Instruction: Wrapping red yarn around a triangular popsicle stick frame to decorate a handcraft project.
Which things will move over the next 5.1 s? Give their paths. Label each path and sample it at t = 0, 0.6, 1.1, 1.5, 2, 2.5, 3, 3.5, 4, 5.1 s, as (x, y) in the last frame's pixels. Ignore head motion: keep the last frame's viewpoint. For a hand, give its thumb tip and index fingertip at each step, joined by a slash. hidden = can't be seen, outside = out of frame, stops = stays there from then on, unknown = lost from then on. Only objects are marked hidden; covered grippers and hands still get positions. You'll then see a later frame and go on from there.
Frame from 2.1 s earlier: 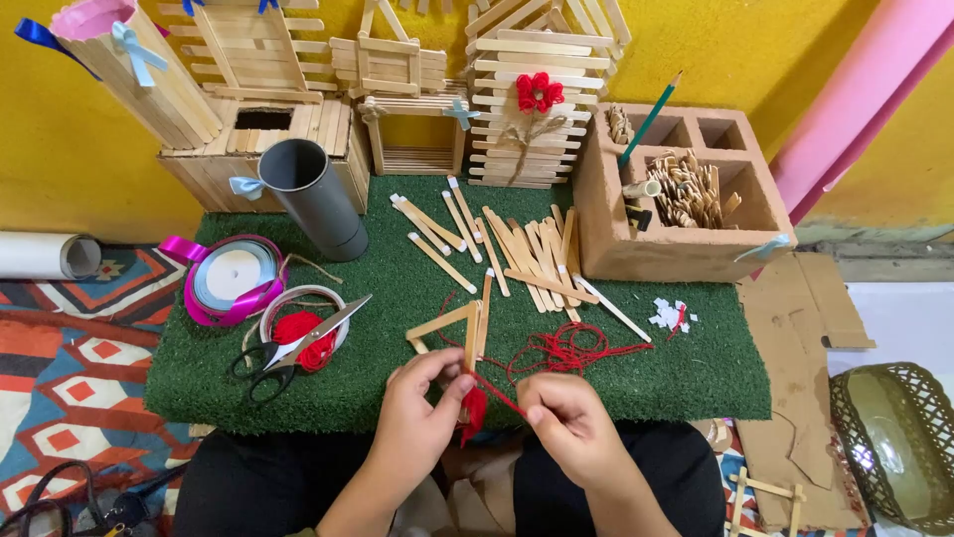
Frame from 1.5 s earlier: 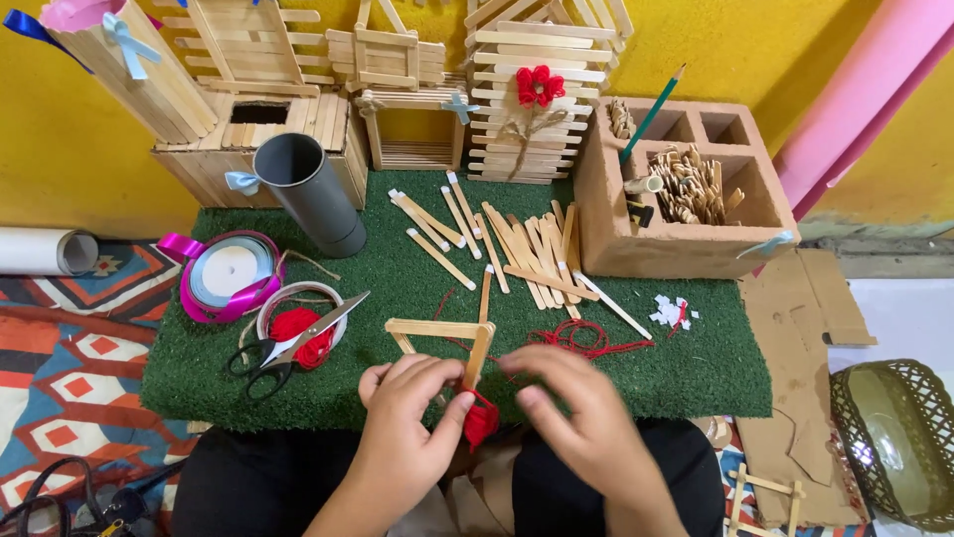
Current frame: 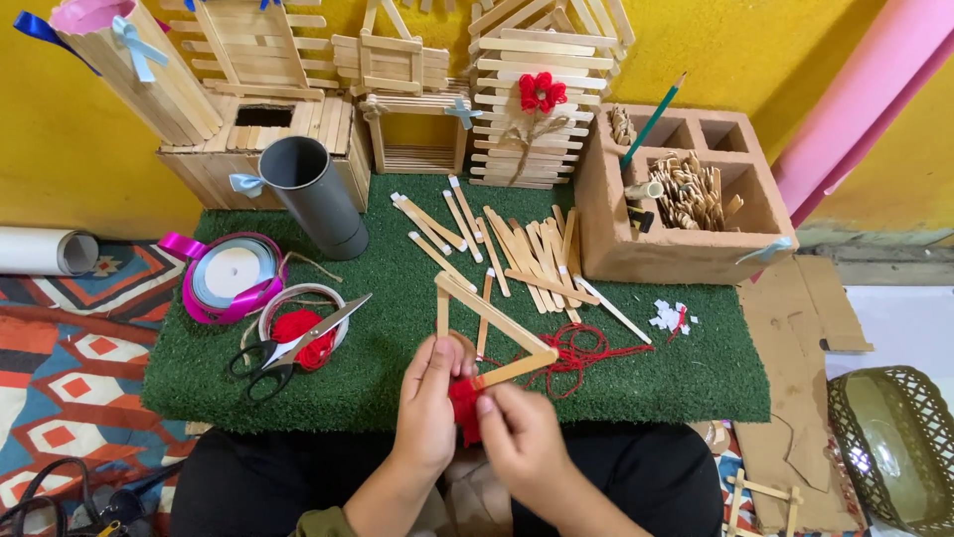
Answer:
triangular popsicle stick frame with red yarn fringe: (483, 337) (475, 336) (483, 334) (487, 332) (447, 317) (448, 320) (522, 323) (588, 302) (543, 325) (533, 323)
red yarn strand: (479, 385) (465, 385) (476, 386) (477, 386) (453, 394) hidden hidden hidden hidden hidden
left hand: (442, 344)/(454, 376) (427, 342)/(440, 374) (443, 351)/(464, 373) (445, 350)/(466, 371) (405, 332)/(423, 356) (411, 331)/(430, 355) (492, 380)/(494, 340) (478, 456)/(490, 461) (509, 389)/(517, 384) (474, 453)/(481, 424)
right hand: (482, 401)/(495, 430) (483, 412)/(499, 427) (483, 382)/(482, 372) (485, 388)/(479, 367) (463, 404)/(472, 424) (508, 400)/(477, 368) (566, 353)/(563, 345) (624, 333)/(621, 325) (587, 352)/(588, 342) (581, 349)/(579, 340)

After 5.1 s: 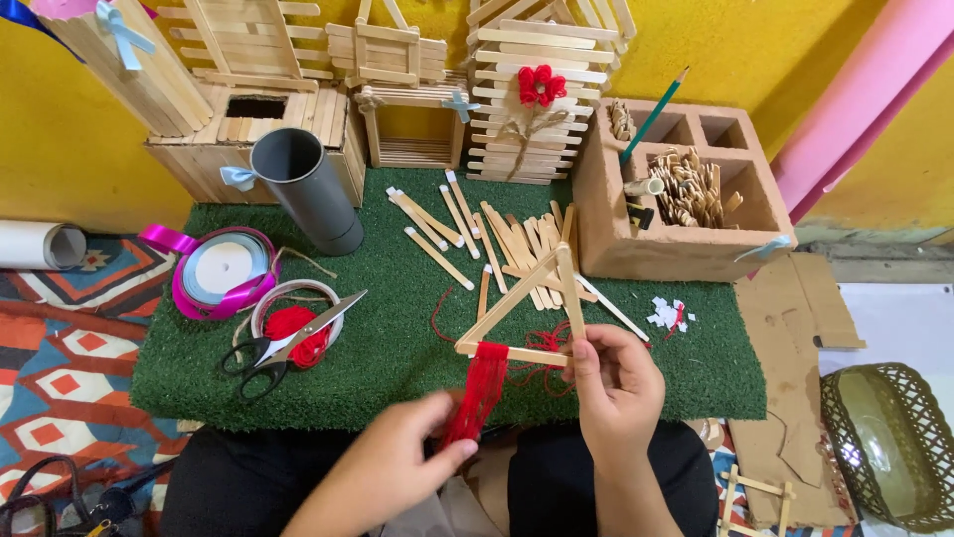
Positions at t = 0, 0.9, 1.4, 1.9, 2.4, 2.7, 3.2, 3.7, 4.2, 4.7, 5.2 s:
triangular popsicle stick frame with red yarn fringe: (534, 319) (382, 309) (426, 315) (450, 316) (476, 318) stops
red yarn strand: (625, 348) (625, 348) (635, 346) (647, 344) (630, 345) (636, 334) (620, 342) (555, 330) (600, 352) stops
tangle of loose red yarn: (549, 349) (549, 349) (549, 349) (549, 349) (609, 375) (618, 361) (597, 356) (557, 359) (581, 359) (574, 359) (571, 359)
popsicle stick with white tips: (483, 300) (487, 302) (575, 321) (575, 316) (578, 315) (583, 329) (573, 312) (555, 303) (549, 274) (439, 227) (434, 218)
plain popsicle stick: (553, 285) (553, 285) (553, 285) (553, 285) (553, 285) (553, 285) (553, 285) (557, 299) (571, 265) (448, 223) (455, 219)
left hand: (471, 450)/(479, 421) (367, 359)/(383, 344) (389, 364)/(396, 337) (409, 352)/(411, 328) (538, 333)/(531, 327) (530, 331)/(534, 345) (523, 289)/(525, 297) (523, 292)/(528, 297) (515, 254)/(522, 259) (404, 202)/(426, 206) (430, 230)/(411, 261)
right hand: (580, 345)/(578, 337) (488, 357)/(484, 353) (605, 320)/(609, 296) (694, 324)/(710, 327) (653, 315)/(645, 316) (668, 310)/(659, 311) (643, 327)/(625, 322) (561, 337)/(563, 339) (618, 357)/(619, 362) (608, 352)/(610, 360) (608, 350)/(609, 359)

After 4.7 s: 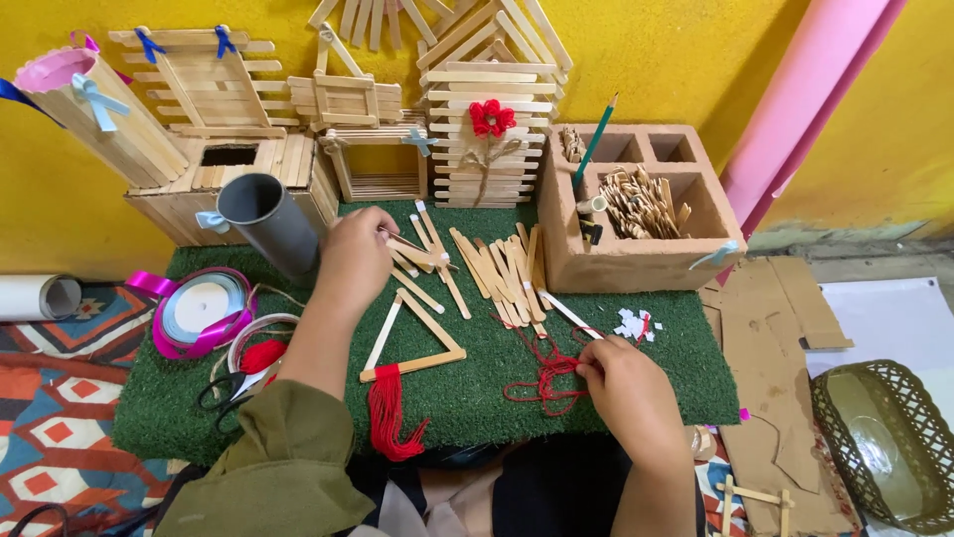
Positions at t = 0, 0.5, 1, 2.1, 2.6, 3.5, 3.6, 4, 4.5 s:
red yarn strand: (568, 365) (570, 363) (569, 362) (568, 364) (566, 362) (706, 389) (731, 393) (499, 409) (469, 391)
tangle of loose red yarn: (549, 374) (548, 375) (548, 375) (548, 375) (548, 375) (584, 375) (554, 371) stops
popsicle stick with white tips: (416, 289) (416, 289) (421, 287) (434, 285) (444, 271) hidden hidden hidden hidden
popsicle stick with white tips: (391, 251) (391, 251) (398, 248) (411, 232) (411, 232) hidden hidden hidden hidden
popsicle stick with white tips: (396, 245) (396, 245) (393, 234) (418, 235) (418, 235) hidden hidden hidden hidden
left hand: (377, 234)/(398, 236) (404, 258)/(387, 289) (406, 261)/(421, 256) (424, 289)/(430, 265) (498, 347)/(501, 316) (577, 419)/(575, 355) (557, 400)/(558, 361) (498, 417)/(496, 422) (454, 386)/(458, 385)
right hand: (583, 366)/(586, 373) (583, 363)/(584, 373) (582, 364)/(584, 370) (582, 363)/(583, 370) (581, 363)/(579, 366) (655, 388)/(649, 383) (634, 403)/(626, 390) (515, 412)/(517, 402) (483, 410)/(470, 413)

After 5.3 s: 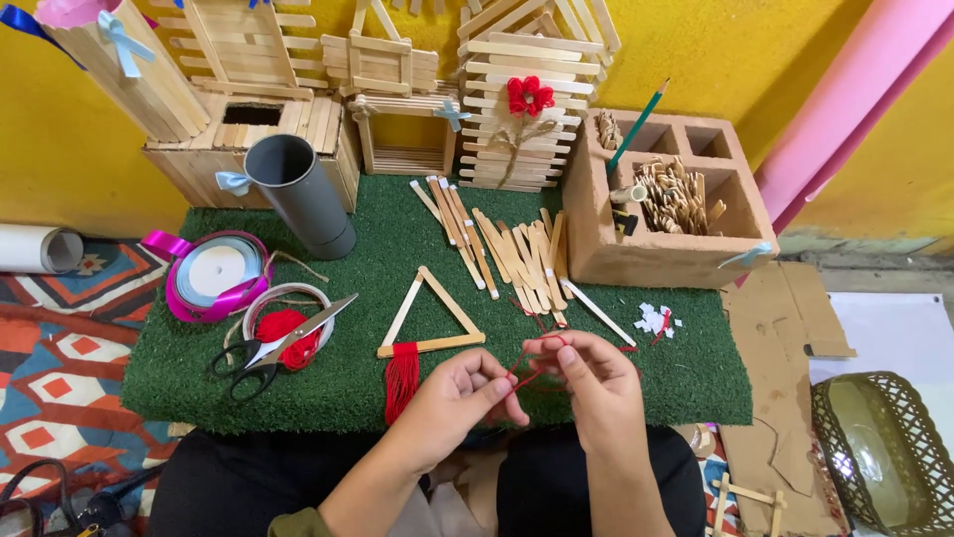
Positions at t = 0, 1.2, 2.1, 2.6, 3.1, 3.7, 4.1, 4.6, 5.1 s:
red yarn strand: (531, 371) (540, 370) (515, 395) (532, 380) (535, 374) (540, 365) (534, 360) (538, 364) (544, 363)
left hand: (515, 380)/(508, 389) (510, 399)/(526, 409) (513, 408)/(535, 371) (544, 421)/(553, 444) (521, 394)/(538, 386) (507, 392)/(513, 414) (497, 376)/(500, 404) (496, 382)/(500, 414) (497, 395)/(495, 423)
right hand: (562, 349)/(548, 345) (586, 340)/(588, 330) (525, 416)/(519, 415) (554, 392)/(555, 385) (565, 352)/(571, 343) (586, 334)/(586, 321) (598, 330)/(595, 324) (594, 334)/(600, 322) (608, 332)/(614, 323)

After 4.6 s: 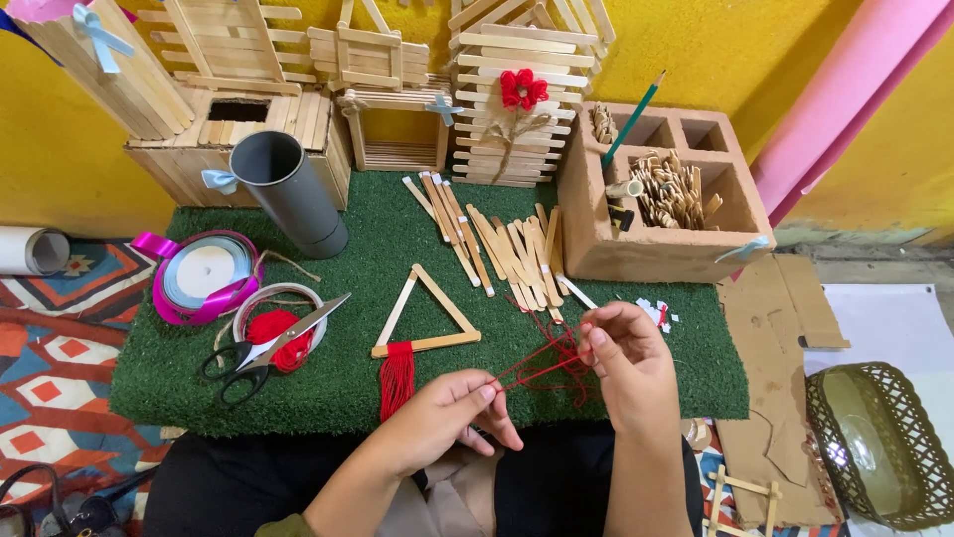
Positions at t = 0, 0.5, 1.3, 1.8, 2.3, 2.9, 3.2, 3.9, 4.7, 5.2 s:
triangular popsicle stick frame with red yarn fringe: (422, 318) (422, 318) (422, 318) (422, 318) (422, 318) (429, 320) (440, 313) (452, 350) (444, 352) (444, 351)
red yarn strand: (537, 364) (543, 363) (536, 366) (528, 377) (465, 369) (480, 359) (493, 353) (475, 381) (459, 381) (464, 375)
left hand: (495, 383)/(500, 415) (496, 396)/(495, 425) (479, 395)/(468, 426) (508, 426)/(517, 381) (477, 380)/(498, 373) (433, 366)/(436, 342) (442, 356)/(448, 349) (468, 389)/(458, 342) (462, 360)/(446, 380) (458, 368)/(472, 371)
right hand: (594, 333)/(599, 320) (608, 331)/(613, 321) (599, 337)/(607, 326) (533, 411)/(534, 408) (504, 393)/(498, 355) (500, 370)/(495, 379) (505, 362)/(506, 372) (477, 378)/(472, 387) (470, 391)/(468, 392) (473, 386)/(469, 379)

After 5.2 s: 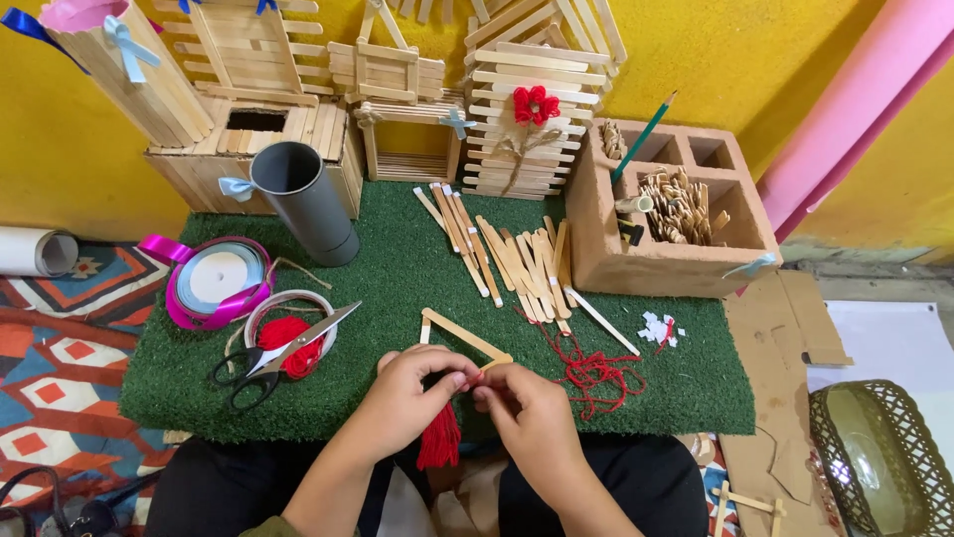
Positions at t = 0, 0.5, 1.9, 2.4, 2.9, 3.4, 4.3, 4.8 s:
triangular popsicle stick frame with red yarn fringe: (452, 358) (453, 358) (452, 358) (450, 357) (449, 359) (454, 359) (426, 346) (459, 351)
red yarn strand: (471, 382) (480, 381) (479, 388) (469, 377) (480, 380) (495, 382) (439, 425) (478, 403)
left hand: (465, 375)/(479, 378) (472, 381)/(486, 375) (471, 375)/(471, 383) (460, 367)/(461, 371) (471, 377)/(468, 385) (440, 360)/(422, 336) (393, 327)/(415, 331) (425, 343)/(443, 342)
right hand: (480, 393)/(475, 386) (489, 387)/(489, 385) (485, 376)/(474, 365) (487, 399)/(480, 395) (490, 385)/(486, 388) (518, 375)/(507, 393) (446, 484)/(471, 495) (531, 383)/(511, 354)

